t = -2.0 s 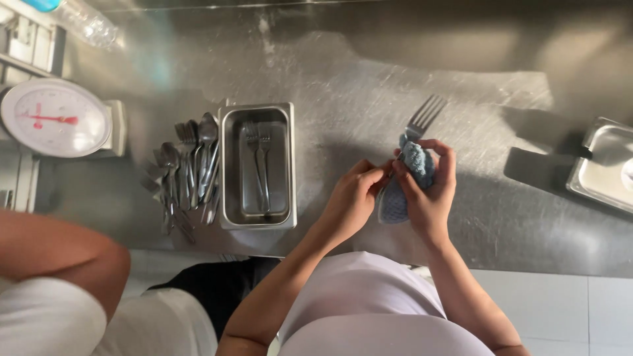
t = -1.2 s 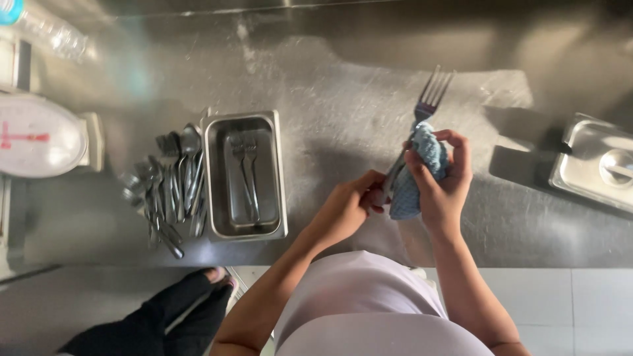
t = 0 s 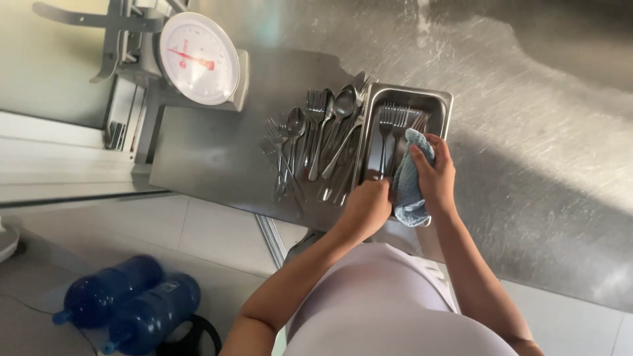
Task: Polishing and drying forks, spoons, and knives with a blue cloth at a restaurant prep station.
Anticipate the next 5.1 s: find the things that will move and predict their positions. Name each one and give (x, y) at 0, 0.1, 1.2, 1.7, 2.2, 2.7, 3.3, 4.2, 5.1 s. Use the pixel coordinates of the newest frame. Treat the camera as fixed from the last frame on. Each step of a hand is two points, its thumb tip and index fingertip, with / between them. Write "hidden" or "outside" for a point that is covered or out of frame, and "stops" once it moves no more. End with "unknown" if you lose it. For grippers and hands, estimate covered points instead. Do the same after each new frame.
blue cloth: (411, 178) (409, 178) (532, 208) (488, 205) (415, 191) (379, 171) (368, 169) (450, 165) (615, 222)
rectangular steel pan: (404, 150) (404, 150) (516, 180) (528, 191) stops
steel fork: hidden hidden hidden hidden hidden hidden (344, 137) (411, 184) (558, 236)
left hand: (386, 195)/(387, 189) (374, 186)/(379, 174) (466, 204)/(484, 174) (454, 212)/(458, 183) (383, 196)/(379, 174) (340, 163)/(339, 148) (345, 156)/(336, 154) (407, 192)/(407, 200) (555, 244)/(552, 249)
right hand: (414, 147)/(421, 138) (412, 147)/(421, 139) (545, 175)/(549, 166) (489, 181)/(485, 161) (412, 165)/(413, 148) (377, 143)/(386, 129) (367, 143)/(378, 131) (451, 169)/(458, 143) (601, 217)/(624, 205)

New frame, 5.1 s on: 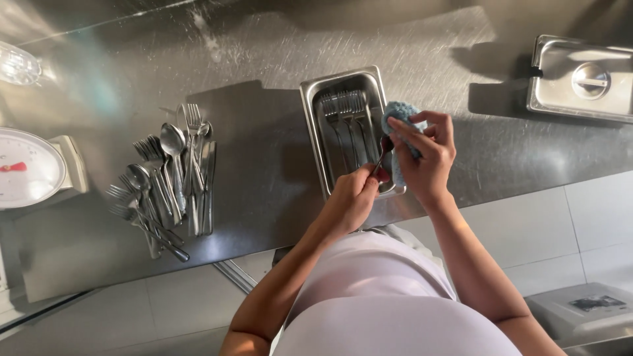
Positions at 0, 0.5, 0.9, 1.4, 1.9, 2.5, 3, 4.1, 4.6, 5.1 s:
blue cloth: (402, 133) (391, 138) (386, 136) (396, 156) (414, 169) (402, 173) (409, 138) (403, 142) (377, 151) (283, 178)
steel fork: (377, 166) (384, 163) (380, 164) (394, 148) (393, 139) (379, 130) (370, 137) (368, 143) (350, 152) hidden
left hand: (374, 176)/(383, 179) (382, 169)/(391, 173) (379, 172)/(389, 176) (386, 162)/(389, 158) (394, 129)/(393, 117) (383, 133)/(389, 122) (349, 135)/(357, 125) (371, 139)/(365, 141) (359, 150)/(351, 148) (259, 194)/(252, 187)
right hand: (395, 134)/(394, 117) (389, 149)/(386, 134) (384, 149)/(379, 133) (399, 127)/(391, 124) (389, 142)/(385, 129) (379, 158)/(371, 141) (395, 130)/(399, 106) (392, 123)/(392, 106) (363, 135)/(361, 117) (269, 162)/(262, 148)

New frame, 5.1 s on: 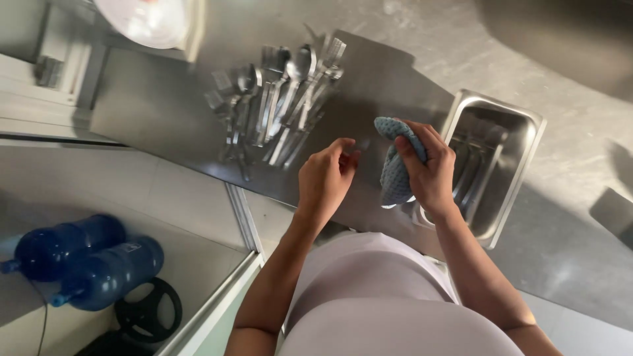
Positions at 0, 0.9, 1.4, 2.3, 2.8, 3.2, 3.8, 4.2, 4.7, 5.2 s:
blue cloth: (398, 160) (323, 131) (331, 119) (334, 116) (336, 118) (326, 111) (373, 136) (425, 180) (546, 238) (559, 227)
steel spoon: (287, 95) (287, 95) (287, 95) (311, 94) (303, 94) (307, 101) (338, 139) (399, 183) (459, 196) (530, 240)
left hand: (355, 157)/(352, 146) (309, 119)/(307, 112) (320, 114)/(310, 111) (325, 108)/(311, 103) (314, 97)/(307, 103) (323, 115)/(325, 114) (332, 150)/(343, 159) (386, 189)/(393, 199) (445, 201)/(452, 201) (509, 244)/(523, 232)
right hand: (398, 137)/(398, 120) (323, 109)/(335, 97) (325, 101)/(341, 84) (331, 97)/(344, 81) (333, 97)/(346, 82) (322, 114)/(326, 91) (380, 147)/(377, 118) (427, 188)/(436, 162) (552, 225)/(583, 218) (567, 209)/(580, 196)

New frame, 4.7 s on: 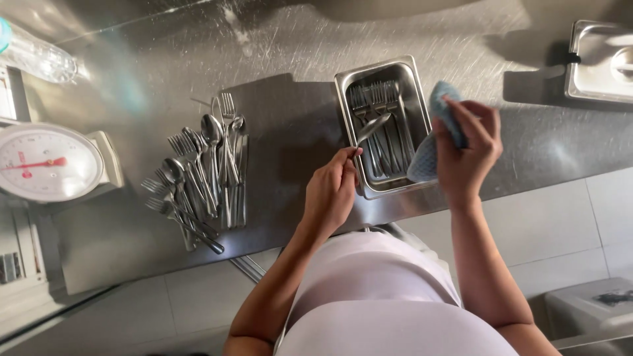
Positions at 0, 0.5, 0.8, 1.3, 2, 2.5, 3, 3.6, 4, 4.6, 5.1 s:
blue cloth: (439, 133) (442, 118) (433, 121) (453, 147) (460, 166) (463, 130) (429, 129) (322, 159) (273, 166) (259, 164) (259, 163)
steel spoon: (353, 148) (423, 145) (425, 143) (444, 118) (417, 130) (388, 126) (401, 136) (406, 120) stops
steel fork: (229, 138) (229, 138) (229, 138) (229, 138) (229, 138) (229, 138) (229, 138) (229, 138) (229, 138) (229, 138) (250, 146)
left hand: (350, 159)/(360, 154) (417, 158)/(424, 140) (423, 155)/(429, 140) (438, 151)/(443, 127) (414, 115)/(417, 114) (398, 126)/(399, 129) (403, 137)/(398, 141) (283, 176)/(279, 174) (268, 180)/(265, 175) (258, 157)/(246, 159) (257, 158)/(245, 157)
right hand: (438, 120)/(448, 100) (437, 101)/(435, 85) (435, 110)/(429, 97) (450, 108)/(433, 106) (432, 152)/(427, 148) (437, 121)/(433, 107) (420, 115)/(429, 89) (312, 141)/(307, 127) (266, 150)/(266, 134) (252, 150)/(255, 134) (251, 149)/(256, 133)

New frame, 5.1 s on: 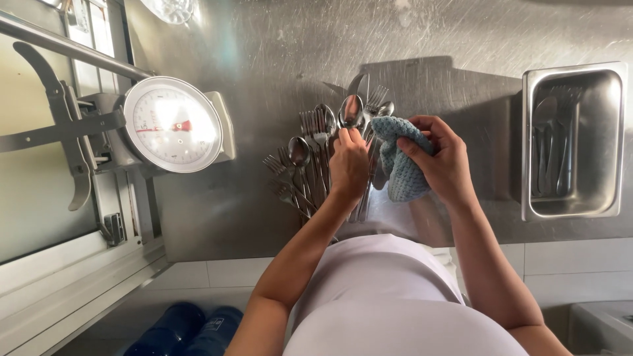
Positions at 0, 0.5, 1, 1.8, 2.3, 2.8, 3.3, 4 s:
blue cloth: (403, 158) (436, 145) (514, 146) (603, 174) outside outside outside outside
steel fork: (364, 131) (393, 144) (512, 199) (630, 191) outside outside outside outside
left hand: (365, 143)/(352, 140) (395, 156)/(393, 163) (485, 206)/(478, 218) (599, 198)/(593, 204) (622, 192)/(621, 187) (632, 191)/(631, 191) (627, 184)/(629, 143) outside
right hand: (399, 142)/(405, 125) (442, 132)/(454, 112) (521, 144)/(526, 127) (611, 174)/(623, 154) outside outside outside outside/(632, 136)

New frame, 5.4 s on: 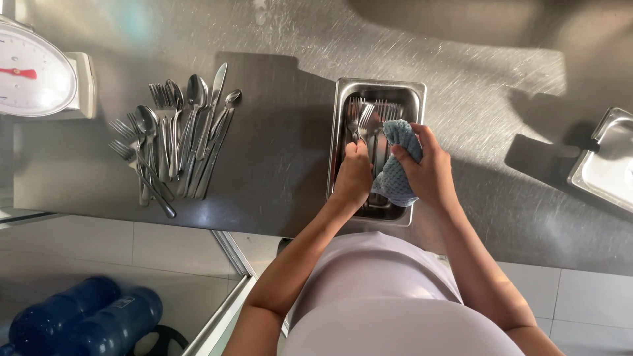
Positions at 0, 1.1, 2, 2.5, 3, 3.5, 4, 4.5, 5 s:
blue cloth: (398, 164) (247, 164) (187, 152) (187, 148) (191, 142) (152, 134) (167, 163) (215, 159) (246, 165)
steel spoon: hidden hidden hidden hidden (184, 120) (149, 131) (160, 154) (189, 176) (224, 184)
left hand: (366, 155)/(364, 150) (220, 168)/(217, 156) (183, 134)/(175, 129) (194, 132)/(185, 131) (190, 132)/(185, 132) (149, 148)/(156, 137) (157, 176)/(164, 168) (183, 187)/(194, 181) (218, 197)/(233, 185)
right hand: (394, 146)/(408, 127) (236, 153)/(246, 126) (176, 142)/(194, 119) (176, 137)/(195, 117) (181, 130)/(201, 111) (163, 140)/(143, 114) (174, 149)/(163, 130) (218, 148)/(217, 134) (251, 165)/(249, 148)

